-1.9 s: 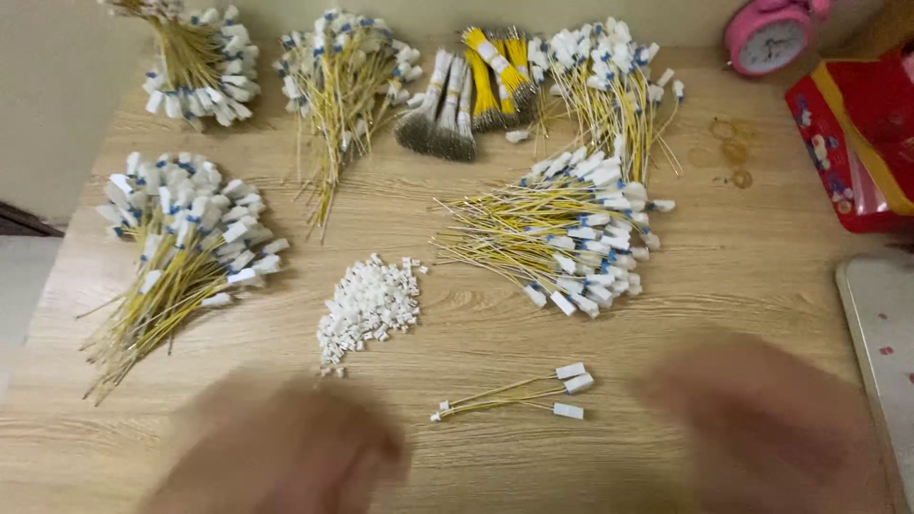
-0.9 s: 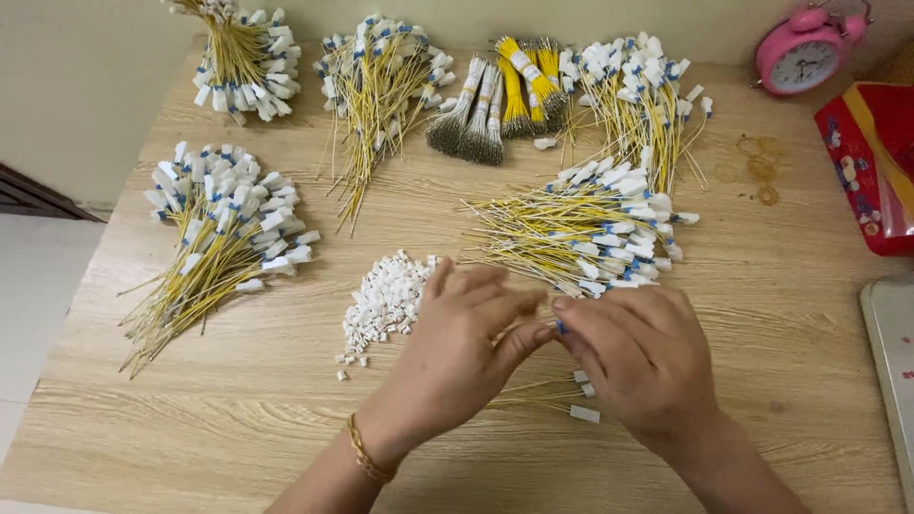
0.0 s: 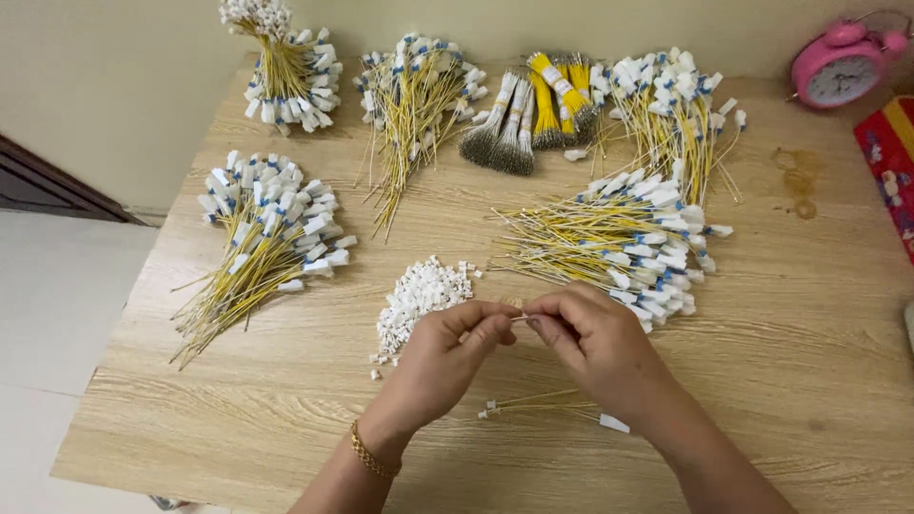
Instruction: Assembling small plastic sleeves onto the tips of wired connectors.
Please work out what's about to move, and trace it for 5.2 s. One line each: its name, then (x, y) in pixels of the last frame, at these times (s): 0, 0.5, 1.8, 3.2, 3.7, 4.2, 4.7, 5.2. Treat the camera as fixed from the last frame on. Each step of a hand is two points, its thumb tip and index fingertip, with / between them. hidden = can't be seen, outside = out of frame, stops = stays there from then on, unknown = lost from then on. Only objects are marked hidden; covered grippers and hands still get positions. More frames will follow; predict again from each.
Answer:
yellow wire with white connector: (526, 317) (524, 316) (543, 298) (533, 323) (537, 318) (540, 331) (549, 335) (550, 336)
left hand: (504, 327)/(517, 320) (509, 326)/(517, 319) (470, 260)/(465, 257) (516, 329)/(525, 328) (512, 327)/(525, 318) (505, 315)/(518, 317) stops
right hand: (535, 327)/(531, 317) (540, 327)/(531, 322) (551, 312)/(545, 310) (542, 334)/(533, 334) (549, 333)/(543, 337) (541, 338)/(549, 345) (547, 341)/(557, 347) (548, 347)/(557, 356)

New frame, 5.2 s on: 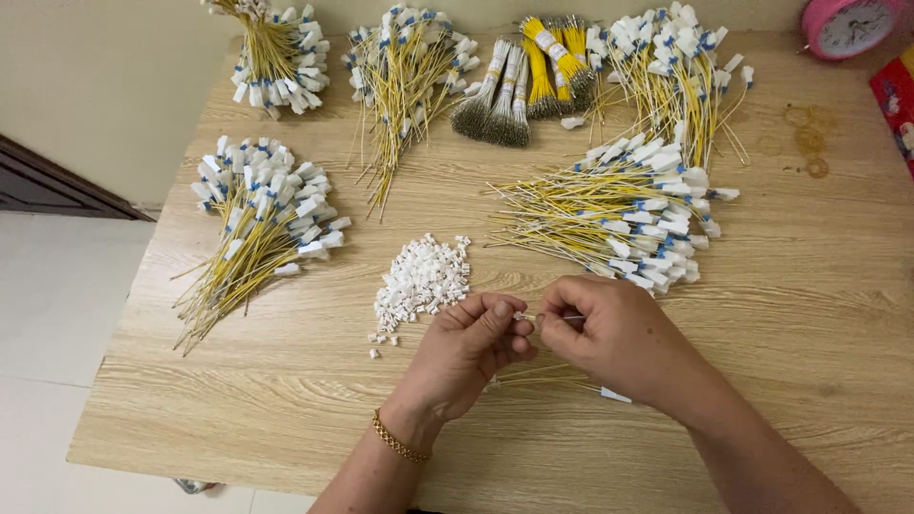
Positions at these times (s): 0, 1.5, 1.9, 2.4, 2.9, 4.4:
yellow wire with white connector: (548, 317) (559, 318) (563, 323) (555, 322) (579, 364) (579, 364)
small white plastic sleeve: (518, 316) (531, 318) (540, 323) hidden hidden (513, 358)
left hand: (503, 300)/(518, 304) (516, 311)/(529, 309) (527, 321)/(538, 317) (532, 325)/(541, 322) (524, 333)/(530, 326) (596, 260)/(584, 210)
right hand: (546, 328)/(556, 337) (554, 330)/(563, 330) (554, 333)/(558, 337) (553, 331)/(551, 334) (602, 251)/(605, 268) (615, 243)/(609, 226)

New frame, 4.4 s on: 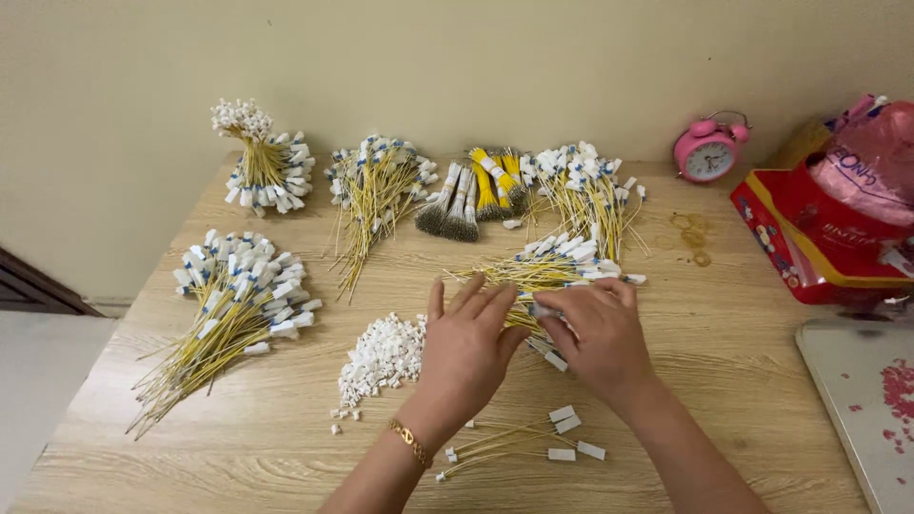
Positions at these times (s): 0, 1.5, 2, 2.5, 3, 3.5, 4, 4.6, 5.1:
yellow wire with white connector: (534, 314) (479, 371) (491, 357) (497, 348) (492, 370) (495, 373) (502, 381) (507, 384) (498, 384)
small white plastic sleeve: hidden hidden hidden hidden hidden (469, 371) (477, 381) (481, 384) (486, 385)
left hand: (527, 330)/(514, 289) (467, 380)/(472, 379) (429, 312)/(415, 306) (440, 326)/(441, 321) (476, 377)/(483, 375) (471, 380)/(477, 359) (473, 391)/(476, 376) (476, 393)/(479, 379) (480, 395)/(483, 384)
right hand: (542, 317)/(535, 302) (490, 385)/(486, 378) (498, 367)/(495, 370) (504, 362)/(497, 360) (503, 378)/(498, 382) (506, 379)/(501, 386) (505, 393)/(502, 395) stops

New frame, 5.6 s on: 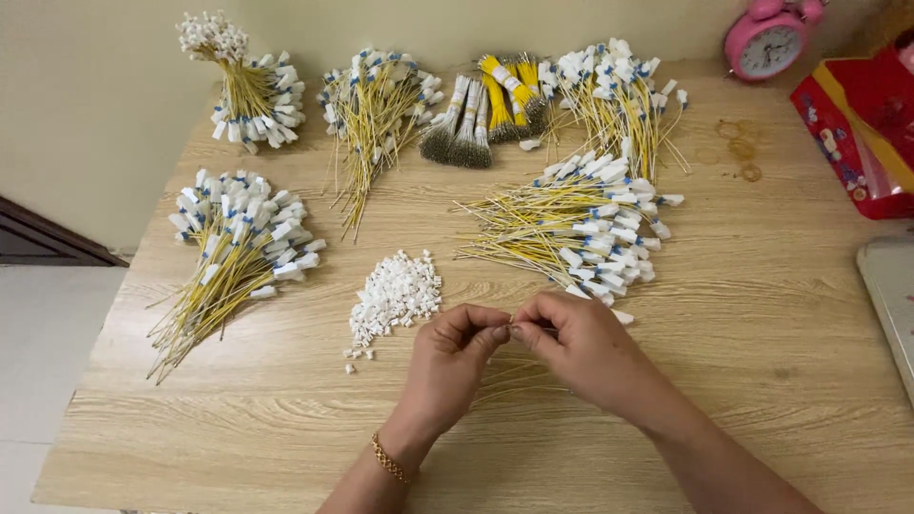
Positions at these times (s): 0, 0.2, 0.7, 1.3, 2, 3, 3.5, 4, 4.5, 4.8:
yellow wire with white connector: (517, 326) (514, 332) (548, 353) stops
yellow wire with white connector: hidden hidden hidden (578, 246) (552, 274) (516, 316) (513, 325) (519, 299) (525, 286) (518, 302)
left hand: (504, 335)/(510, 326) (497, 342)/(507, 333) (489, 338)/(492, 319) (568, 255)/(566, 250) (507, 295)/(515, 292) (499, 327)/(507, 324) (500, 335)/(503, 333) (429, 254)/(428, 245) (426, 246)/(424, 246) (463, 286)/(465, 277)
right hand: (521, 335)/(522, 342) (526, 328)/(526, 338) (587, 234)/(587, 223) (599, 251)/(594, 230) (608, 272)/(596, 255) (530, 325)/(521, 323) (529, 339)/(521, 335) (528, 316)/(524, 311) (532, 295)/(523, 295) (526, 309)/(521, 314)

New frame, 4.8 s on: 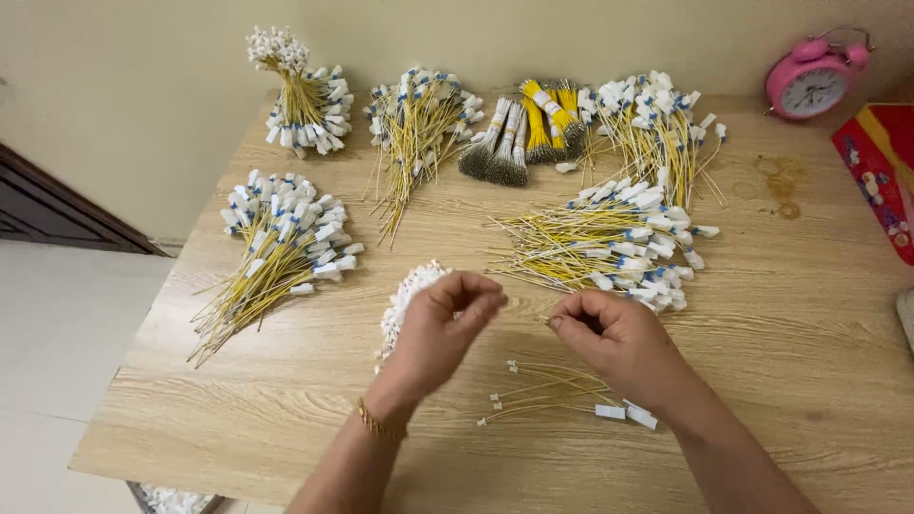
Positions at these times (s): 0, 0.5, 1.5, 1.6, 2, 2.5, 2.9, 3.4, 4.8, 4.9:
yellow wire with white connector: (551, 321) (546, 340) (555, 339) (555, 340) (560, 343) (567, 345) (559, 349) (548, 345) (580, 382) (580, 382)
left hand: (498, 300)/(500, 292) (531, 347)/(536, 346) (521, 342)/(532, 326) (522, 343)/(532, 327) (522, 343)/(534, 331) (525, 348)/(535, 333) (535, 354)/(544, 341) (528, 350)/(534, 336) (520, 370)/(525, 368) (522, 381)/(527, 373)
right hand: (559, 328)/(554, 333) (558, 350)/(552, 356) (562, 349)/(563, 355) (562, 350)/(563, 356) (561, 351)/(564, 358) (562, 353)/(570, 360) (557, 358)/(560, 362) (555, 352)/(557, 357) (648, 276)/(644, 270) (671, 265)/(663, 255)

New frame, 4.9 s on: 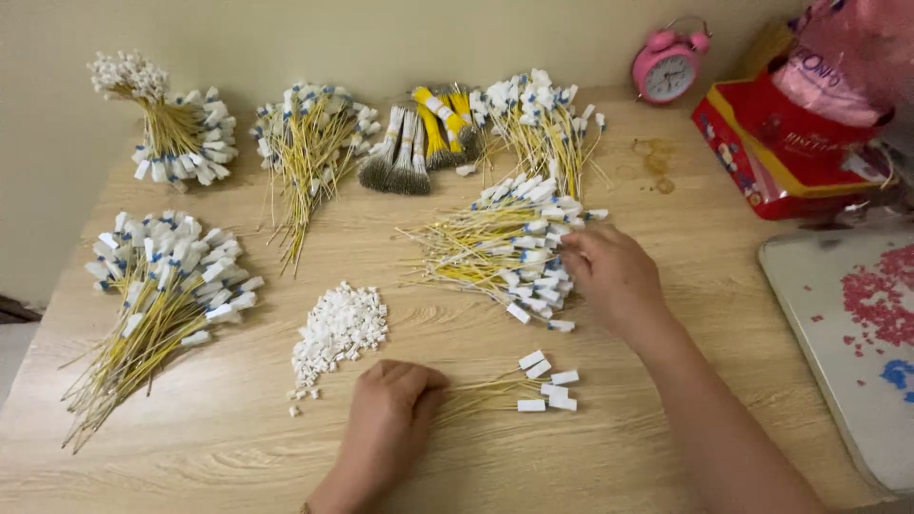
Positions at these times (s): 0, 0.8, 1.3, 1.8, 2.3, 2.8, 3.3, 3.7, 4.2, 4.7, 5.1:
yellow wire with white connector: hidden (497, 346) (445, 362) (450, 355) (458, 352) stops
left hand: (441, 391)/(446, 382) (473, 362)/(474, 367) (434, 366)/(442, 372) (429, 368)/(445, 356) (436, 364)/(443, 351) (419, 385)/(419, 365) (290, 406)/(284, 401) (395, 378)/(391, 367) (438, 368)/(449, 363) (427, 356)/(439, 363) (426, 362)/(437, 353)
right hand: (566, 254)/(559, 245) (529, 350)/(515, 330) (456, 371)/(449, 354) (464, 364)/(461, 364) (470, 362)/(464, 361) (473, 366)/(467, 366) (470, 366)/(468, 369) (476, 365)/(475, 370) (476, 361)/(475, 369) (469, 361)/(461, 366) (471, 364)/(468, 370)

